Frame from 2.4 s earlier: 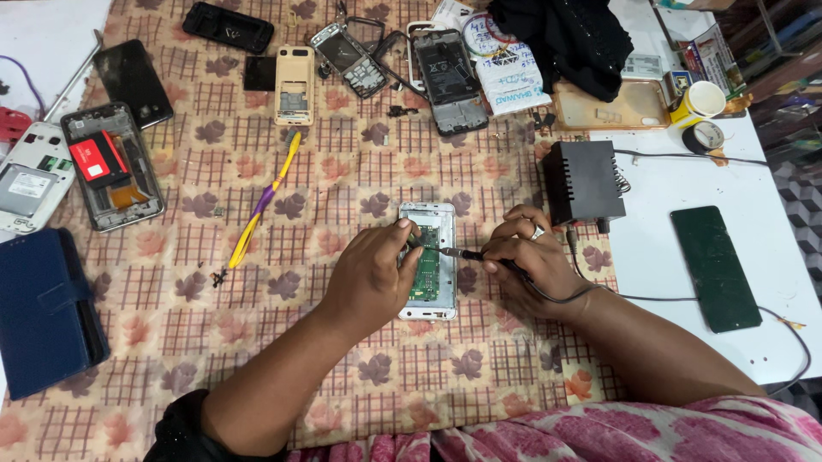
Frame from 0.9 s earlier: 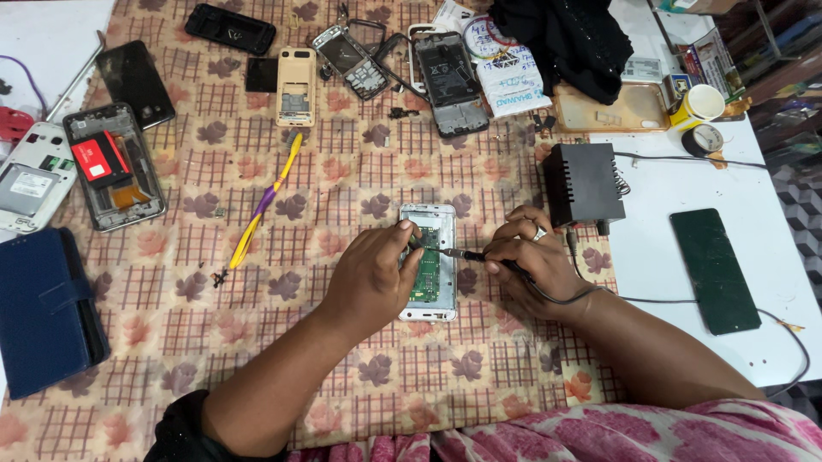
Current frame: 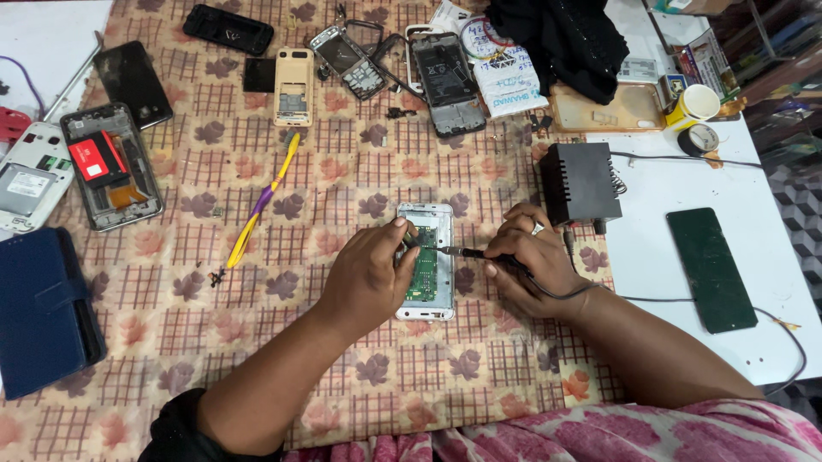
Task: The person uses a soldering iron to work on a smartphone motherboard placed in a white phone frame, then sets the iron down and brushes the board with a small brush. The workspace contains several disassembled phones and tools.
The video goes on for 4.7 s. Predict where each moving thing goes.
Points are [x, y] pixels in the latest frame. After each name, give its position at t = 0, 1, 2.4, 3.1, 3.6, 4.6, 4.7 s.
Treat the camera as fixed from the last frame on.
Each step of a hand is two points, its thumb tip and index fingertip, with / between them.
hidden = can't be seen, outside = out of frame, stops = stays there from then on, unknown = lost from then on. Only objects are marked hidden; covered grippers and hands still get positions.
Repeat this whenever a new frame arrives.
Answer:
black soldering iron: [483, 254] [484, 259] [488, 269] [487, 279] [480, 242] [497, 249] [496, 249]
green and black screwdriver: [408, 239] [408, 237] [389, 225] [396, 236] [429, 276] [435, 286] [434, 285]
green phone motherboard: [423, 264] [423, 264] [423, 264] [423, 264] [418, 246] [435, 254] [434, 254]
left hand: [417, 254]/[401, 226] [416, 255]/[401, 227] [402, 238]/[385, 210] [407, 252]/[385, 222] [437, 288]/[430, 263] [444, 299]/[439, 266] [441, 299]/[439, 265]
right hand: [487, 265]/[492, 254] [489, 261]/[495, 259] [489, 270]/[498, 265] [490, 277]/[497, 273] [487, 249]/[490, 243] [502, 251]/[513, 250] [503, 252]/[515, 252]

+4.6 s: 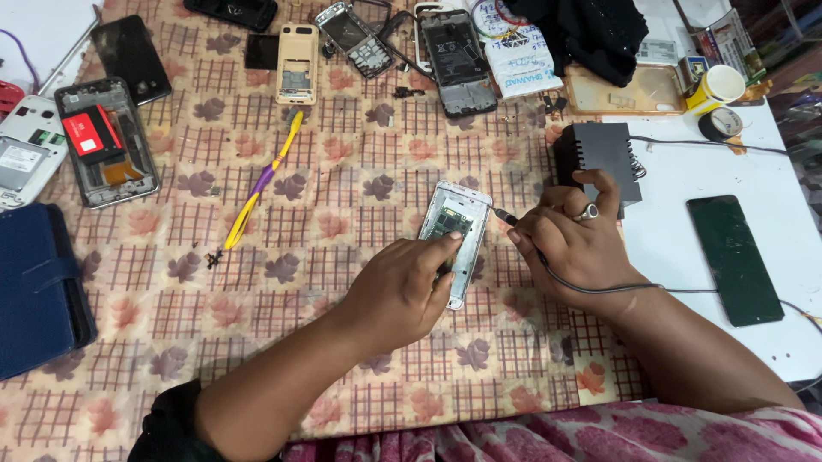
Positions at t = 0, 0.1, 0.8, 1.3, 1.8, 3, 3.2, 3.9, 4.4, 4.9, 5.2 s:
black soldering iron: [515, 222] [514, 222] [565, 187] [745, 147] [701, 215] [660, 200] [659, 190] [654, 182] stops
green and black screwdriver: [444, 268] [443, 268] [377, 185] [398, 219] [415, 214] stops
yellow and purple toothbrush: [263, 180] [263, 180] [263, 180] [263, 180] [263, 180] [284, 185] [283, 179] [427, 218] [514, 172] [520, 176] [530, 170]
green phone motherboard: [446, 234] [445, 234] [449, 250] [449, 250] [449, 250] [449, 250] [449, 250] [449, 250] [449, 250] [464, 234] [460, 232]
left hand: [455, 281]/[452, 243] [452, 281]/[451, 242] [387, 210]/[353, 142] [396, 225]/[380, 163] [404, 224]/[394, 176] [287, 193]/[269, 178] [282, 187]/[271, 181] [427, 235]/[425, 222] [471, 239]/[437, 212] [468, 251]/[432, 214] [465, 249]/[441, 201]
right hand: [516, 231]/[528, 230] [518, 232]/[530, 231] [578, 192]/[590, 185] [753, 167]/[782, 177] [708, 230]/[724, 231] [665, 207]/[677, 203] [658, 203]/[677, 196] [503, 311]/[520, 256] [508, 210]/[505, 173] [517, 212]/[516, 177] [527, 206]/[526, 171]

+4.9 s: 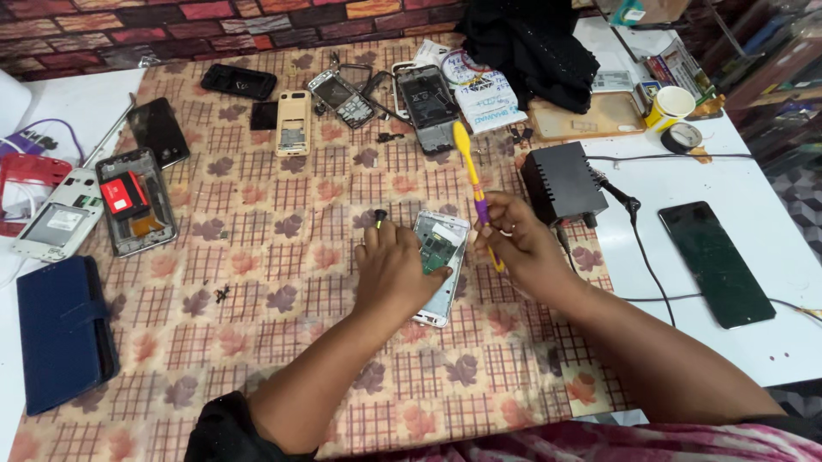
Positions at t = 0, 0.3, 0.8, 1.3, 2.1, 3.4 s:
yellow and purple toothbrush: [479, 200] [486, 193] [463, 217] [445, 222] [442, 232] [434, 245]
green phone motherboard: [437, 257] [432, 255] [382, 229] [388, 236] [386, 240] [373, 227]
left hand: [446, 275]/[409, 243] [443, 273]/[416, 231] [392, 220]/[397, 204] [366, 206]/[402, 207] [339, 197]/[403, 210] [351, 197]/[392, 198]
right hand: [485, 234]/[481, 203] [492, 227]/[487, 196] [481, 234]/[465, 209] [479, 249]/[448, 225] [475, 256]/[441, 238] [473, 254]/[442, 240]

